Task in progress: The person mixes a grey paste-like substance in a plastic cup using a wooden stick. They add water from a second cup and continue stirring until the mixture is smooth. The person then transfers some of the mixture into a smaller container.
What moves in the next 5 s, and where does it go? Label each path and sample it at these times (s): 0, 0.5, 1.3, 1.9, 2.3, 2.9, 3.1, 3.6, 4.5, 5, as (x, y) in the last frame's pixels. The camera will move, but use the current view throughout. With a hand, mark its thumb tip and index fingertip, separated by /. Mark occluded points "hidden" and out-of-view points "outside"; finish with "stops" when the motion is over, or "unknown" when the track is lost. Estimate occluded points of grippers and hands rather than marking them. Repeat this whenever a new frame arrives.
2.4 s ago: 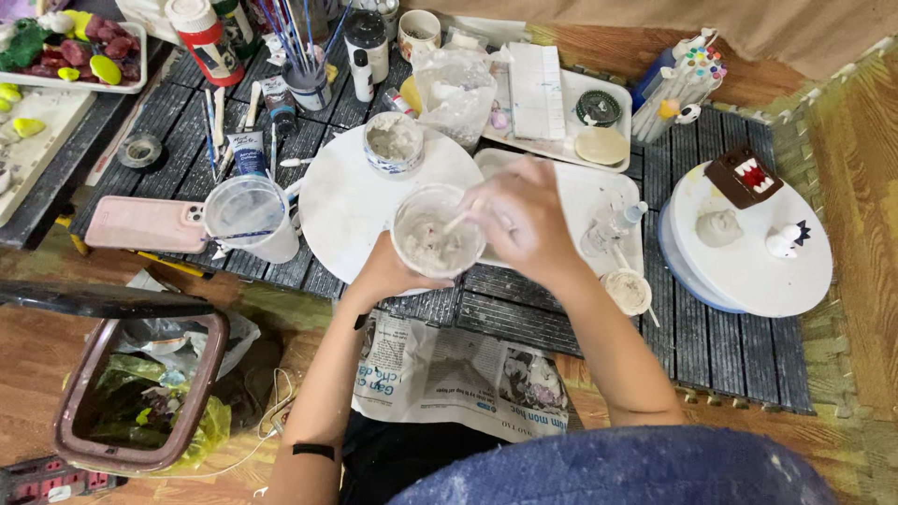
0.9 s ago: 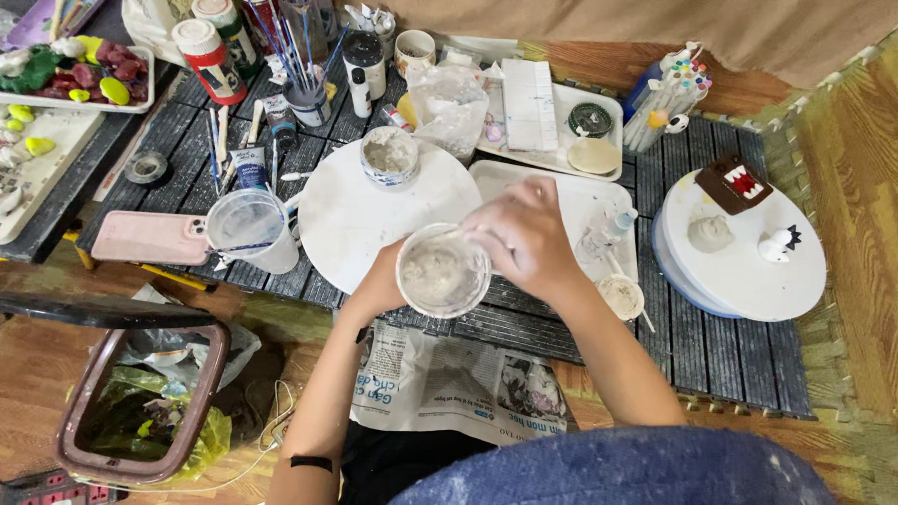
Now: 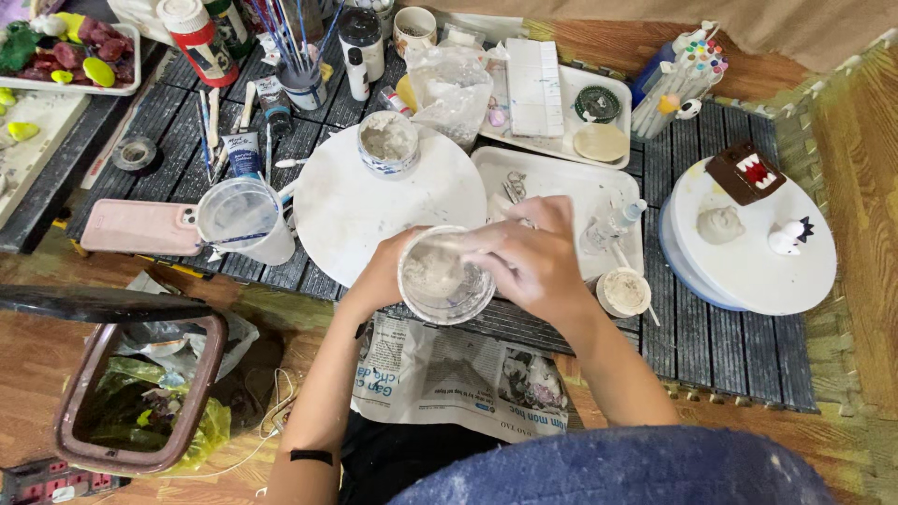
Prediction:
clear plastic cup of grey paste: (445, 275) (438, 265) (427, 236) (424, 234) (423, 228) (409, 221) (416, 222) (412, 234) (420, 258) (437, 286)
wooden stirring stick: (460, 254) (441, 251) (434, 237) (467, 206) (466, 210) (440, 234) (455, 227) (457, 223) (431, 269) (444, 275)
left hand: (445, 285)/(443, 233) (442, 282)/(439, 231) (442, 286)/(437, 232) (430, 259)/(424, 233) (429, 260)/(420, 231) (454, 261)/(367, 215) (449, 258)/(374, 213) (437, 264)/(381, 226) (437, 274)/(394, 230) (429, 273)/(412, 242)
right hand: (464, 256)/(461, 242) (441, 255)/(440, 246) (426, 242)/(429, 240) (485, 192)/(491, 189) (472, 203)/(481, 196) (439, 233)/(444, 223) (458, 224)/(467, 218) (474, 224)/(484, 223) (432, 267)/(431, 263) (441, 286)/(436, 271)

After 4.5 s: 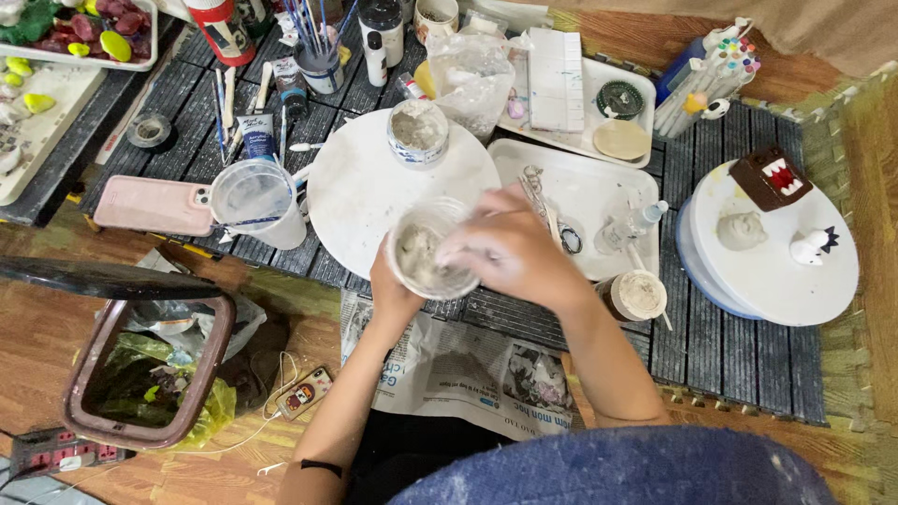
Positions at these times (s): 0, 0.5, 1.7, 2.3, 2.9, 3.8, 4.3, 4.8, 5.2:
clear plastic cup of grey paste: (432, 251) (448, 280) (453, 292) (459, 288) (459, 287) (446, 277) stops
wooden stirring stick: (445, 264) (458, 270) (473, 276) (462, 273) (466, 271) (465, 281) (459, 290) (471, 269) (466, 285)
left hand: (448, 268)/(407, 222) (440, 266)/(424, 235) (446, 272)/(430, 232) (450, 271)/(434, 232) (447, 270)/(434, 228) (440, 266)/(426, 232) (440, 266)/(425, 232) stops
right hand: (446, 261)/(445, 257) (454, 281)/(450, 266) (487, 306)/(489, 296) (469, 286)/(466, 272) (480, 306)/(481, 295) (472, 302)/(473, 292) (457, 294)/(461, 282) (476, 271)/(484, 269) (469, 300)/(473, 289)

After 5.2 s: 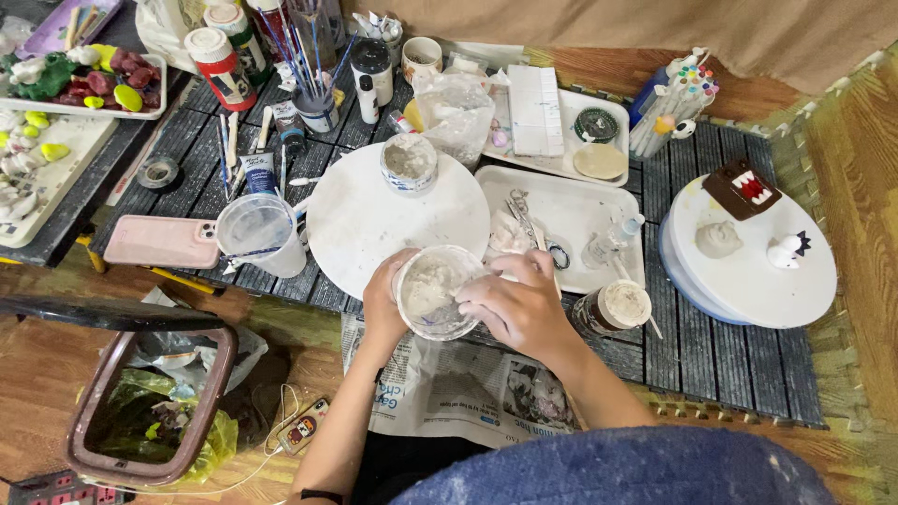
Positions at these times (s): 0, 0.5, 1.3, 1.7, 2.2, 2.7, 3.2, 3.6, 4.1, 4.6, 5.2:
clear plastic cup of grey paste: (439, 292) (439, 287) (415, 250) (426, 240) (447, 236) stops
wooden stirring stick: (459, 296) (451, 280) (446, 244) (465, 227) (473, 223) (478, 233) (464, 240) (458, 232) (448, 247) (454, 218) (449, 207)
left hand: (433, 288)/(415, 255) (430, 284)/(415, 253) (440, 287)/(407, 230) (447, 295)/(410, 228) (455, 284)/(432, 237) (453, 296)/(435, 234) (455, 284)/(439, 237) stops
right hand: (462, 310)/(466, 300) (460, 287)/(458, 283) (457, 225)/(462, 222) (469, 217)/(466, 210) (481, 207)/(472, 215) (482, 231)/(479, 228) (467, 247)/(470, 240) (462, 236)/(459, 233) (444, 255)/(447, 246) (455, 220)/(458, 211) (442, 206)/(451, 193)

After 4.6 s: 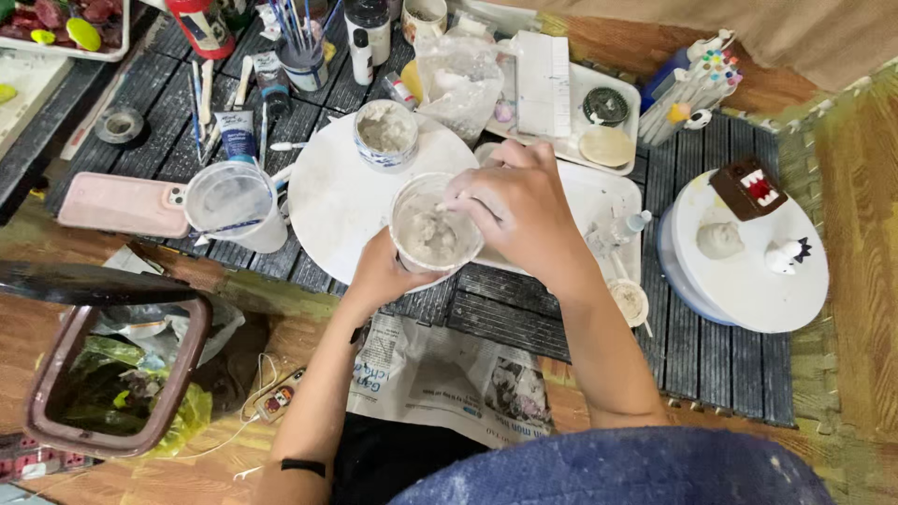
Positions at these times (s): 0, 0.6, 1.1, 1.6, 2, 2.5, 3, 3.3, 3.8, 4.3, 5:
wooden stirring stick: (449, 205) (444, 193) (440, 203) (445, 209) (439, 221) (451, 235) (432, 243) (429, 234) (435, 211) (433, 208) (419, 238)
right hand: (450, 207)/(453, 198) (436, 191)/(446, 177) (430, 211)/(439, 199) (445, 202)/(451, 197) (439, 224)/(440, 215) (447, 239)/(457, 239) (436, 253)/(429, 248) (426, 238)/(433, 232) (441, 215)/(437, 209) (431, 211)/(441, 203) (422, 238)/(420, 234)

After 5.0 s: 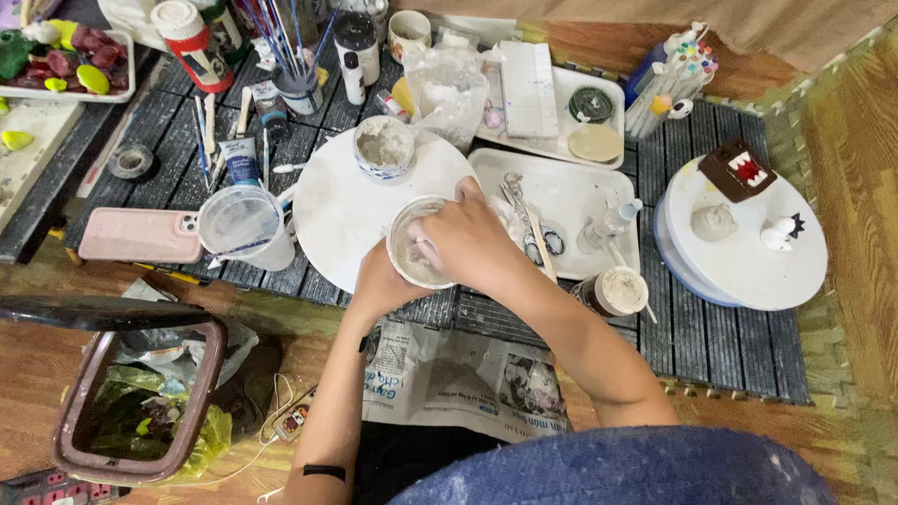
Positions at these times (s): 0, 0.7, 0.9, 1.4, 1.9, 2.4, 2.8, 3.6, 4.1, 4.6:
clear plastic cup of grey paste: (428, 243) (430, 235) (431, 235) (426, 238) (432, 236) (436, 246) (431, 235) (439, 249) (446, 247) (457, 253)
wooden stirring stick: (420, 244) (396, 228) (393, 238) (390, 252) (405, 218) (417, 266) (410, 244) (384, 280) (378, 291) (427, 288)
right hand: (423, 244)/(420, 241) (433, 225)/(442, 216) (427, 217)/(431, 213) (404, 233)/(414, 227) (457, 206)/(458, 191) (442, 273)/(436, 255) (447, 226)/(454, 217) (442, 268)/(434, 254) (450, 263)/(449, 259) (457, 272)/(461, 268)

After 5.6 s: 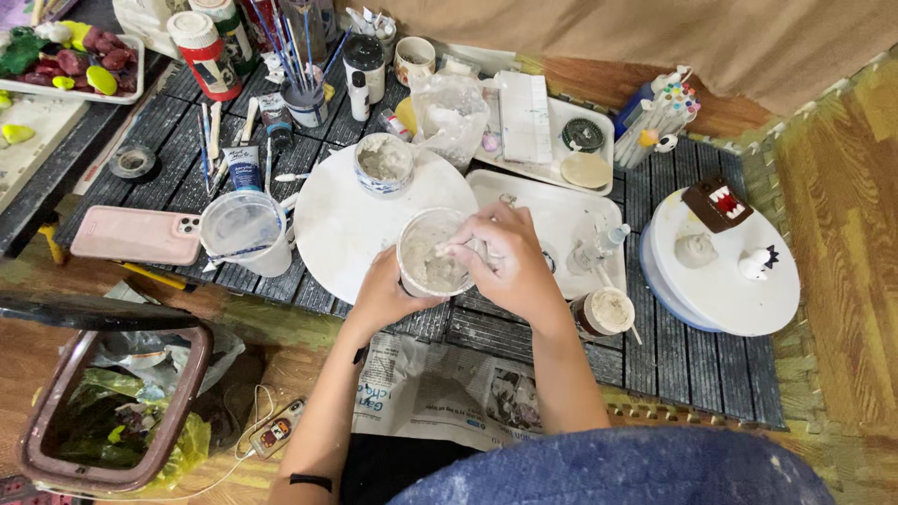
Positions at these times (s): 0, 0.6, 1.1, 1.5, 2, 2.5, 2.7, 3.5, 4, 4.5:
clear plastic cup of grey paste: (436, 254) (432, 247) (433, 247) (469, 236) (456, 233) (432, 246) (432, 246) (453, 256) (467, 268) (462, 281)
wooden stirring stick: (452, 254) (431, 256) (427, 255) (427, 255) (427, 255) (427, 255) (427, 255) (470, 239) (499, 257) (485, 267)
small blue-and-white tub of grey paste: (383, 164) (383, 164) (384, 167) (348, 228) (337, 271) (341, 261) (355, 245) (372, 246) stops
left hand: (444, 299)/(432, 246) (421, 304)/(397, 220) (412, 188)/(354, 119) (384, 250)/(325, 194) (385, 288)/(275, 269) (378, 277)/(296, 231) (389, 263)/(314, 215) (472, 288)/(419, 233) (467, 297)/(445, 240) (463, 295)/(442, 246)
right hand: (452, 255)/(456, 245) (428, 247)/(438, 230) (431, 280)/(479, 226) (443, 272)/(487, 222) (434, 278)/(478, 227) (500, 250)/(508, 220) (456, 253)/(459, 227) (466, 252)/(459, 228) (480, 278)/(465, 265) (478, 287)/(474, 288)

